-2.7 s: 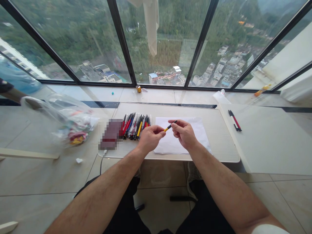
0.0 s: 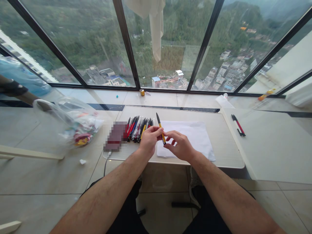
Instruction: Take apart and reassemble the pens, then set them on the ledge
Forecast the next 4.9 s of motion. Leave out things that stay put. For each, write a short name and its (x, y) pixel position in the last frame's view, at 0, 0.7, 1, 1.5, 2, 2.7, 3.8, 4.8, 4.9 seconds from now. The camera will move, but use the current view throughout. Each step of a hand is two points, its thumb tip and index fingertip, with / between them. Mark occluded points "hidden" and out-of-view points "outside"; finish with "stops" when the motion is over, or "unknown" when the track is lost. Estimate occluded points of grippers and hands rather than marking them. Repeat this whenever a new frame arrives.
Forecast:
yellow pen barrel: (162, 135) (172, 140) (202, 125) (194, 126) (193, 127) (194, 127) (176, 129) (165, 133) (165, 133)
black pen grip tip: (158, 119) (173, 127) (189, 125) (184, 127) (183, 129) (184, 128) (185, 120) (162, 118) (163, 118)
left hand: (165, 128)/(162, 130) (176, 136)/(173, 139) (174, 147)/(176, 142) (171, 152)/(173, 144) (171, 152)/(173, 144) (170, 152)/(173, 145) (169, 139)/(174, 135) (167, 129)/(165, 130) (168, 130)/(166, 130)
right hand: (165, 146)/(162, 135) (177, 136)/(170, 129) (189, 125)/(188, 124) (182, 128)/(182, 128) (182, 129)/(181, 129) (182, 128)/(181, 128) (183, 125)/(180, 120) (167, 146)/(169, 140) (167, 147)/(168, 141)

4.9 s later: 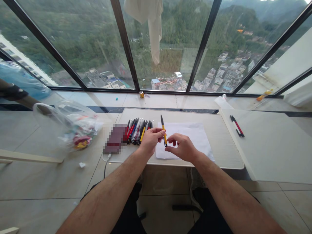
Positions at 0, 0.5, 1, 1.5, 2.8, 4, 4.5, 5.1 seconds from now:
yellow pen barrel: (164, 135) (162, 134) (169, 130) (232, 123) (233, 124) (234, 127) stops
black pen grip tip: (162, 120) (159, 119) (165, 119) (229, 115) (230, 118) stops
red pen barrel: (150, 135) (150, 135) (150, 135) (150, 135) (150, 135) (151, 136) (153, 135) (183, 150)
black pen grip tip: (151, 124) (151, 124) (151, 124) (151, 124) (151, 124) (151, 126) (151, 122) (177, 134)
left hand: (167, 132)/(165, 132) (165, 131)/(163, 131) (170, 132)/(168, 131) (172, 141)/(170, 139) (173, 145)/(172, 143) (136, 122)/(137, 124) (144, 121)/(144, 123) (179, 130)/(179, 132)
right hand: (166, 149)/(168, 143) (165, 148)/(167, 143) (171, 137)/(172, 138) (230, 129)/(230, 130) (231, 127)/(232, 128) (148, 145)/(156, 143) (155, 140)/(158, 144) (178, 146)/(174, 151)

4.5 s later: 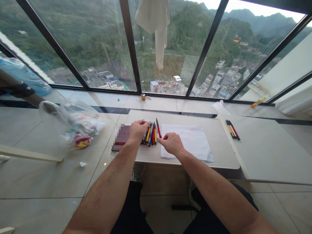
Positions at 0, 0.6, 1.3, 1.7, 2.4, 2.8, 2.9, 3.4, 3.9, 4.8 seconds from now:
red pen barrel: (160, 135) (184, 150) (189, 146) (183, 145) stops
black pen grip tip: (157, 123) (180, 135) (184, 134) (177, 132) (175, 134) (177, 134) (176, 133) (176, 132) (176, 132) (173, 128)
left hand: (150, 122)/(150, 124) (182, 132)/(182, 134) (187, 127)/(185, 131) (179, 128)/(177, 130) (178, 131)/(174, 133) (178, 129)/(175, 130) (178, 129)/(176, 130) (177, 127)/(175, 129) (177, 128)/(174, 129) (173, 123)/(169, 125)
right hand: (160, 140)/(163, 144) (181, 146)/(177, 151) (183, 141)/(183, 148) (178, 141)/(178, 146) (177, 143)/(178, 147) (178, 142)/(178, 146) (178, 142)/(178, 146) (178, 142)/(179, 146) (177, 141)/(178, 145) (177, 141)/(175, 138)

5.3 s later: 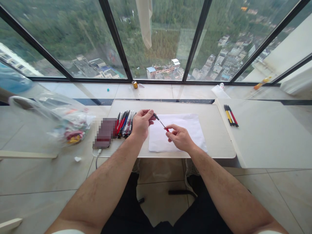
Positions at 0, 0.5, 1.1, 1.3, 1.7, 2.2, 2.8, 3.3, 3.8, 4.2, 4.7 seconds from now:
red pen barrel: (170, 135) (176, 134) (177, 137) (177, 137) (176, 139) (178, 140) (178, 140) (175, 140) (180, 138) stops
black pen grip tip: (155, 116) (159, 127) stops
thin pen refill: (162, 124) (172, 121) (172, 122) (171, 122) (171, 125) (173, 124) (174, 124) (172, 125) (160, 117) (167, 127) (167, 128)
small pen spring: hidden hidden hidden hidden (170, 120) (162, 120) hidden hidden (162, 124) stops
left hand: (154, 110)/(151, 112) (162, 120)/(159, 122) (163, 120)/(159, 121) (168, 115)/(166, 119) (172, 120)/(168, 121) (160, 119)/(159, 121) (163, 123)/(162, 123) (174, 120)/(171, 121) (159, 107)/(157, 108) (168, 118)/(167, 117) (167, 119)/(167, 118)
right hand: (167, 133)/(164, 130) (173, 128)/(171, 126) (174, 130)/(173, 128) (174, 130)/(172, 128) (172, 132)/(170, 130) (174, 131)/(173, 132) (175, 130)/(173, 131) (172, 130)/(170, 130) (175, 131)/(176, 128) (177, 127)/(179, 127) (177, 127)/(179, 127)

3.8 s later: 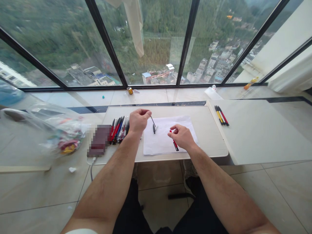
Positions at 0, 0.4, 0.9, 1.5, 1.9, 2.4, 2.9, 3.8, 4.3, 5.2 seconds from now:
red pen barrel: (174, 140) (175, 138) (175, 138) (170, 132) (170, 132) (168, 130) (168, 130) (168, 130) (168, 130) (147, 137)
thin pen refill: (153, 121) (162, 130) stops
left hand: (152, 112)/(150, 112) (162, 122)/(162, 121) (162, 123)/(161, 122) (135, 118)/(136, 120) (131, 118)/(132, 120) unknown
right hand: (169, 134)/(170, 131) (171, 130)/(173, 130) (171, 130)/(173, 130) (169, 124)/(170, 126) (168, 124)/(170, 126) (198, 118)/(199, 121) (191, 119)/(192, 122) (171, 129)/(173, 132) (168, 133)/(171, 135) (162, 130)/(162, 134)

